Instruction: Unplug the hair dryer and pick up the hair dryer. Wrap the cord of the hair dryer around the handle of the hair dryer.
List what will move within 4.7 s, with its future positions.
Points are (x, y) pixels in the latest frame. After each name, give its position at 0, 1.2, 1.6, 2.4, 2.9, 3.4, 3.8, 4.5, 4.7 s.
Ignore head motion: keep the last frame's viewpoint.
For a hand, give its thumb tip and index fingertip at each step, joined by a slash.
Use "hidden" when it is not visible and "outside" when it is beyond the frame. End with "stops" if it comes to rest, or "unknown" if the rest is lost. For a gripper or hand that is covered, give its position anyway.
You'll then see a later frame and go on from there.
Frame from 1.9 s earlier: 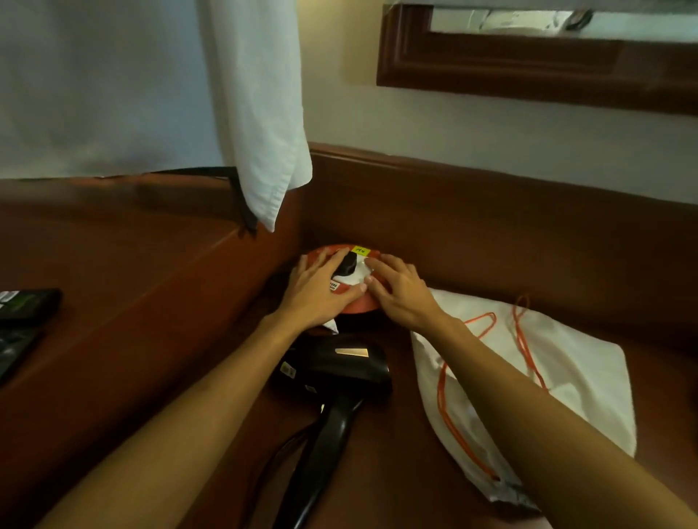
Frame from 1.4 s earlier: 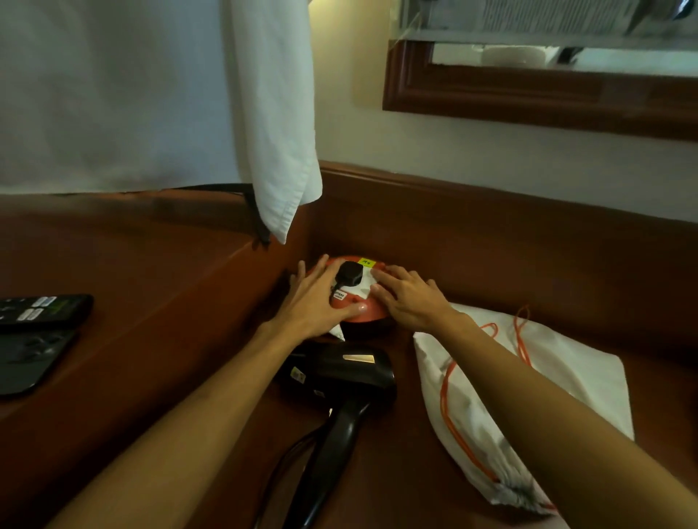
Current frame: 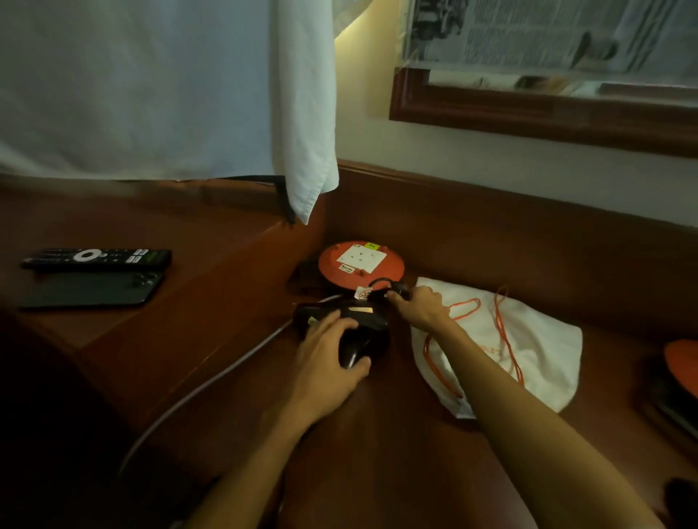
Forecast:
black hair dryer with cord: (349, 334) (453, 287) (470, 258) (442, 306) (409, 371) (387, 395) (375, 417) (367, 420) (367, 408)
left hand: (368, 357)/(357, 318) (431, 379)/(411, 331) (436, 388)/(458, 401) (409, 444)/(406, 444) (435, 391)/(424, 380) (417, 447)/(442, 374) (421, 483)/(414, 451) (401, 469)/(412, 424) (402, 447)/(408, 411)
right hand: (387, 292)/(404, 304) (467, 321)/(435, 312) (480, 306)/(455, 293) (458, 350)/(453, 330) (448, 406)/(438, 424) (435, 450)/(428, 425) (422, 488)/(429, 437) (456, 483)/(445, 437) (435, 456)/(444, 453)

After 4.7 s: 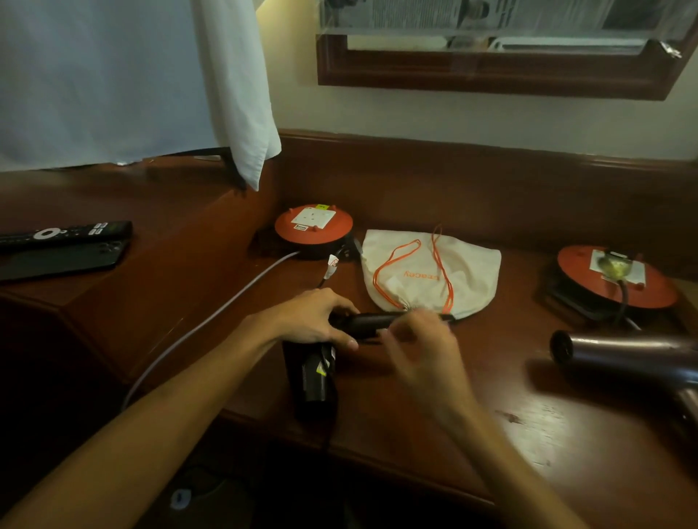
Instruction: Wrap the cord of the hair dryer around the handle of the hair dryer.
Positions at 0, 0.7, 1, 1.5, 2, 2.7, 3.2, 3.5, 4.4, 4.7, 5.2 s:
black hair dryer with cord: (333, 338) (331, 326) (331, 331) (337, 332) (341, 341) (345, 344) (333, 349) (323, 341) (322, 327) (327, 340) (334, 340)
left hand: (358, 345)/(362, 323) (353, 326)/(355, 306) (358, 329)/(366, 316) (362, 335)/(376, 317) (374, 338)/(371, 322) (377, 341)/(368, 310) (362, 355)/(367, 313) (341, 349)/(352, 295) (340, 317)/(341, 291) (348, 321)/(351, 311) (357, 328)/(343, 296)
right hand: (378, 336)/(386, 336) (377, 353)/(368, 371) (383, 319)/(386, 320) (372, 333)/(393, 318) (376, 343)/(388, 333) (388, 336)/(404, 340) (425, 323)/(437, 318) (416, 298)/(417, 307) (336, 337)/(330, 346) (353, 301)/(346, 308) (347, 296)/(354, 296)

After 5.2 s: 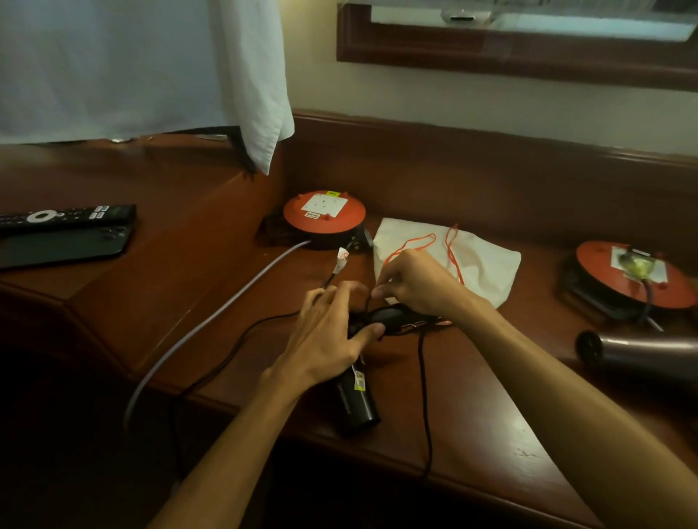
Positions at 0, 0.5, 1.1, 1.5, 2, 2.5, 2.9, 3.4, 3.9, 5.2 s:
black hair dryer with cord: (358, 338) (359, 344) (366, 353) (363, 336) (365, 333) (370, 334) (370, 331) (365, 328) (354, 344) (362, 337)
left hand: (383, 326)/(367, 291) (386, 337)/(389, 307) (405, 338)/(406, 316) (380, 324)/(381, 301) (387, 311)/(380, 294) (404, 331)/(388, 300) (396, 322)/(386, 302) (394, 318)/(381, 301) (385, 343)/(373, 312) (394, 345)/(382, 306)
right hand: (370, 291)/(377, 290) (427, 297)/(424, 304) (455, 292)/(450, 297) (418, 338)/(419, 339) (394, 356)/(395, 368) (391, 317)/(390, 330) (403, 320)/(400, 327) (429, 298)/(439, 300) (395, 308)/(411, 311) (380, 321)/(382, 324)

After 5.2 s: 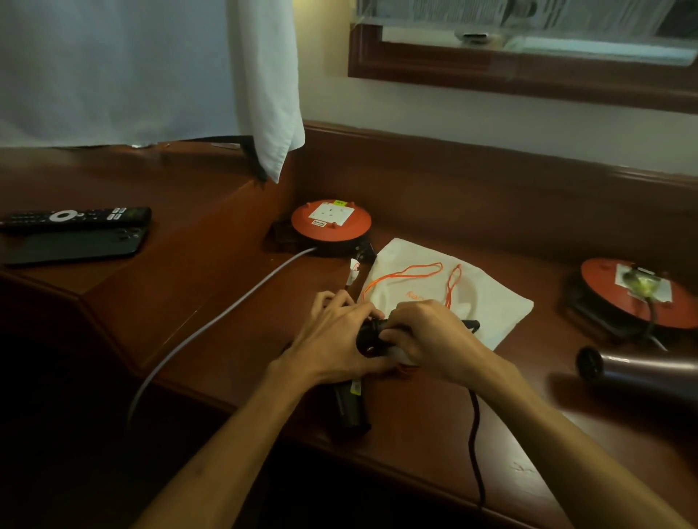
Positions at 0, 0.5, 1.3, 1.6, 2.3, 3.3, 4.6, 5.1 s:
black hair dryer with cord: (362, 344) (362, 345) (346, 367) (345, 383) (350, 354) (361, 382) (336, 349) (334, 347)
left hand: (394, 353)/(383, 313) (395, 341)/(387, 313) (381, 373)/(379, 332) (383, 392)/(387, 346) (382, 348)/(374, 315) (405, 380)/(397, 339) (363, 338)/(356, 316) (363, 339)/(357, 307)
right hand: (380, 328)/(382, 332) (406, 311)/(407, 312) (409, 358)/(405, 364) (447, 347)/(443, 356) (402, 386)/(385, 369) (391, 379)/(390, 390) (382, 389)/(363, 385) (384, 367)/(373, 373)

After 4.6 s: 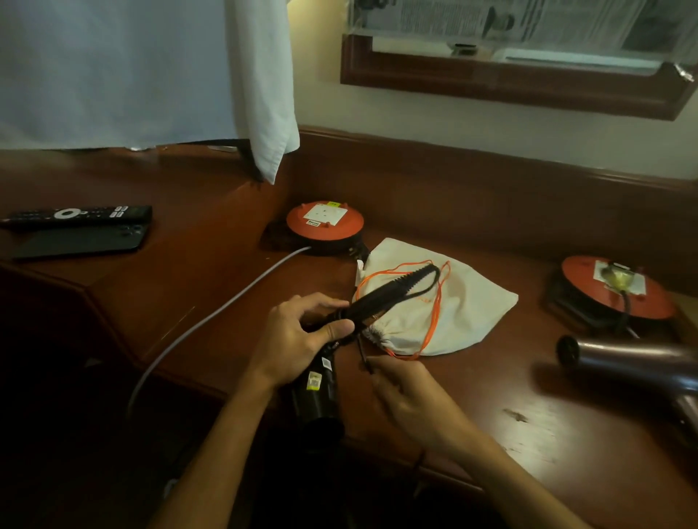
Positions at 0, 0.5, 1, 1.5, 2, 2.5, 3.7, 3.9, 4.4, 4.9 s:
black hair dryer with cord: (329, 336) (327, 334) (324, 331) (336, 337) (332, 342) (333, 352) (319, 335) (324, 335) (328, 346) (323, 342)
left hand: (354, 324)/(348, 305) (355, 326)/(349, 298) (349, 323)/(343, 295) (362, 322)/(359, 302) (369, 341)/(363, 304) (370, 348)/(367, 312) (346, 328)/(344, 299) (352, 329)/(351, 299) (354, 339)/(351, 297) (346, 335)/(343, 304)
right hand: (373, 374)/(355, 371) (374, 351)/(364, 358) (376, 364)/(366, 366) (369, 369)/(359, 376) (365, 346)/(355, 348) (404, 339)/(415, 345) (368, 356)/(350, 345) (366, 354)/(360, 362) (366, 346)/(367, 366) (356, 352)/(344, 357)

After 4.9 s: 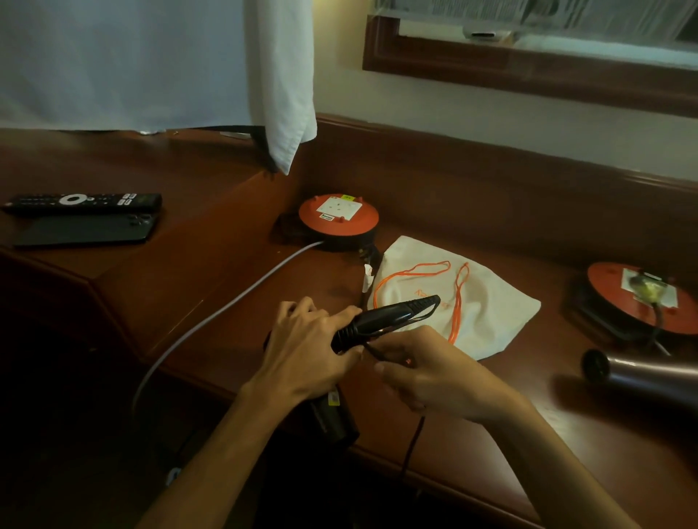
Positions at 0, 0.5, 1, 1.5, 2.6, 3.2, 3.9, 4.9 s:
black hair dryer with cord: (338, 347) (299, 337) (329, 365) (313, 335) (333, 356) (332, 356) (316, 324) (328, 339)
left hand: (363, 342)/(359, 307) (335, 338)/(340, 306) (381, 376)/(376, 304) (351, 339)/(344, 298) (375, 353)/(373, 313) (379, 358)/(373, 318) (347, 309)/(344, 277) (356, 312)/(350, 290)
right hand: (375, 362)/(362, 366) (419, 320)/(411, 328) (394, 315)/(398, 323) (370, 372)/(369, 382) (365, 343)/(367, 349) (406, 317)/(398, 322) (362, 335)/(360, 346) (377, 349)/(362, 359)

